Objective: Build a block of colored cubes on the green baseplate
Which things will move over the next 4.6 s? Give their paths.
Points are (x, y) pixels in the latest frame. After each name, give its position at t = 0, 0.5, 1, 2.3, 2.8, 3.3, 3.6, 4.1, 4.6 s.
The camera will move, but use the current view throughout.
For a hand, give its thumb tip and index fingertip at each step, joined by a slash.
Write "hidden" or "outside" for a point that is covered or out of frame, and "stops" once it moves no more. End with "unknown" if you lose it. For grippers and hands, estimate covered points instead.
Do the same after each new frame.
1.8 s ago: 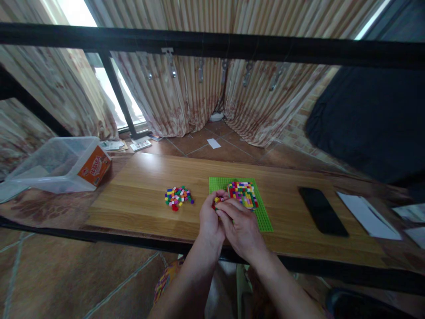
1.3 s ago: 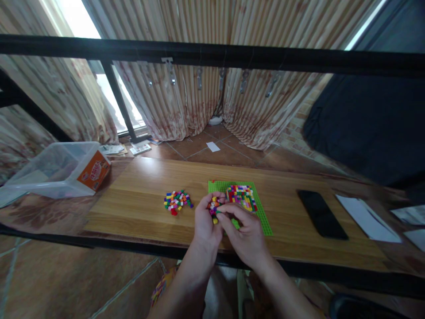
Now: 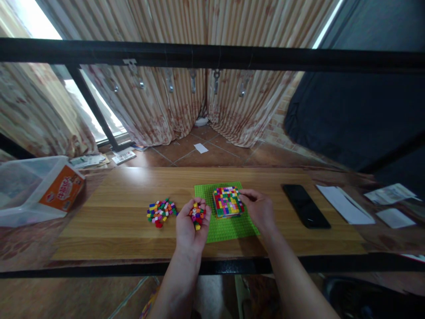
handful of colored cubes: (197, 214) (199, 214) (207, 215) stops
left hand: (196, 202)/(197, 201) (197, 202)/(198, 201) (203, 201)/(208, 197) (202, 200)/(205, 196) (201, 200)/(204, 196) (201, 200)/(205, 197) (203, 201)/(207, 197) stops
right hand: (240, 195)/(237, 193) (243, 190)/(241, 188) (237, 190)/(237, 190) (247, 194)/(243, 194) (243, 196)/(239, 199) (238, 195)/(239, 197) (236, 194)/(239, 198) (249, 187)/(249, 194) (215, 221)/(207, 215)

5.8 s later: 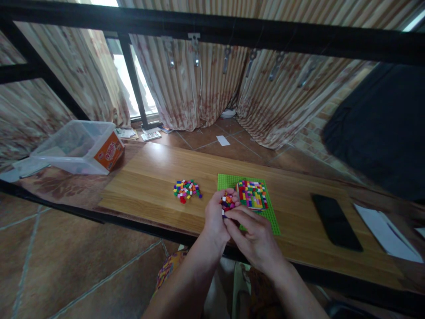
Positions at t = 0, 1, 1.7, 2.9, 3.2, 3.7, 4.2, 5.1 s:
small white cube: (223, 214) (267, 193) (260, 194) hidden hidden hidden hidden hidden
left hand: (229, 192)/(231, 194) (222, 187)/(227, 184) (223, 186)/(228, 184) (227, 186)/(232, 183) (228, 186)/(232, 184) (223, 185)/(226, 182) stops
right hand: (228, 221)/(221, 222) (269, 194)/(267, 193) (260, 192)/(261, 189) (240, 207)/(235, 202) (239, 207)/(235, 207) (268, 191)/(266, 192) (259, 191)/(258, 191) (271, 186)/(270, 184)

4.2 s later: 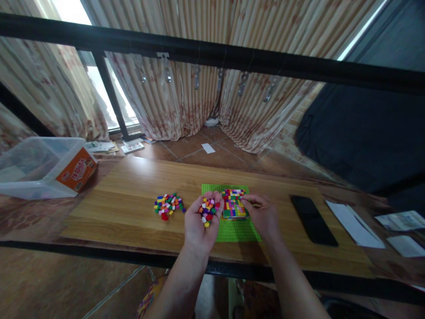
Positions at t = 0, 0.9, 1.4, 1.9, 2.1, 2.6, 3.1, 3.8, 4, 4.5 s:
handful of colored cubes: (208, 211) (209, 211) (214, 213) (215, 213) (215, 213) (220, 220) (223, 221) (214, 217) stops
small pink cube: hidden hidden hidden hidden (224, 210) (226, 206) (228, 208) (236, 201) stops
left hand: (204, 198)/(208, 196) (205, 198)/(210, 196) (211, 199)/(215, 197) (213, 198)/(219, 196) (215, 200)/(219, 197) (226, 204)/(227, 207) (231, 205)/(230, 213) (222, 202)/(221, 207) stops
right hand: (242, 200)/(242, 200) (253, 193)/(252, 191) (244, 195)/(246, 193) (228, 212)/(222, 207) (229, 210)/(224, 208) (232, 207)/(226, 203) (230, 207)/(228, 207) unknown

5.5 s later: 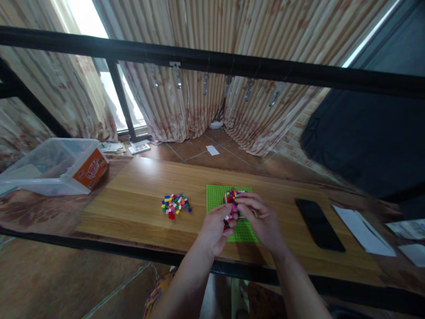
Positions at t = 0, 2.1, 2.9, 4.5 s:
handful of colored cubes: (228, 219) (218, 213) (218, 211) (213, 210)
left hand: (236, 206)/(236, 211) (218, 199)/(222, 198) (217, 197)/(222, 193) (210, 195)/(215, 193)

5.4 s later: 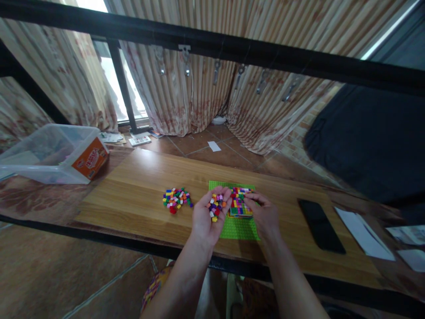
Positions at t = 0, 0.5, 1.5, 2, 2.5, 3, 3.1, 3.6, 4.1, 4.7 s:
small yellow cube: hidden hidden (228, 202) (243, 195) (238, 196) hidden hidden hidden hidden hidden

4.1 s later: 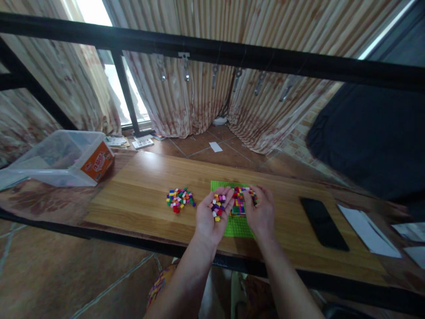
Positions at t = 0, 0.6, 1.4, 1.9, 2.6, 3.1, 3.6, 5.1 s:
right hand: (247, 192)/(246, 186) (232, 201)/(226, 198) (240, 198)/(233, 193) (241, 197)/(239, 196) (242, 195)/(242, 193) (241, 193)/(242, 192) (244, 194)/(241, 191) (237, 196)/(232, 197)

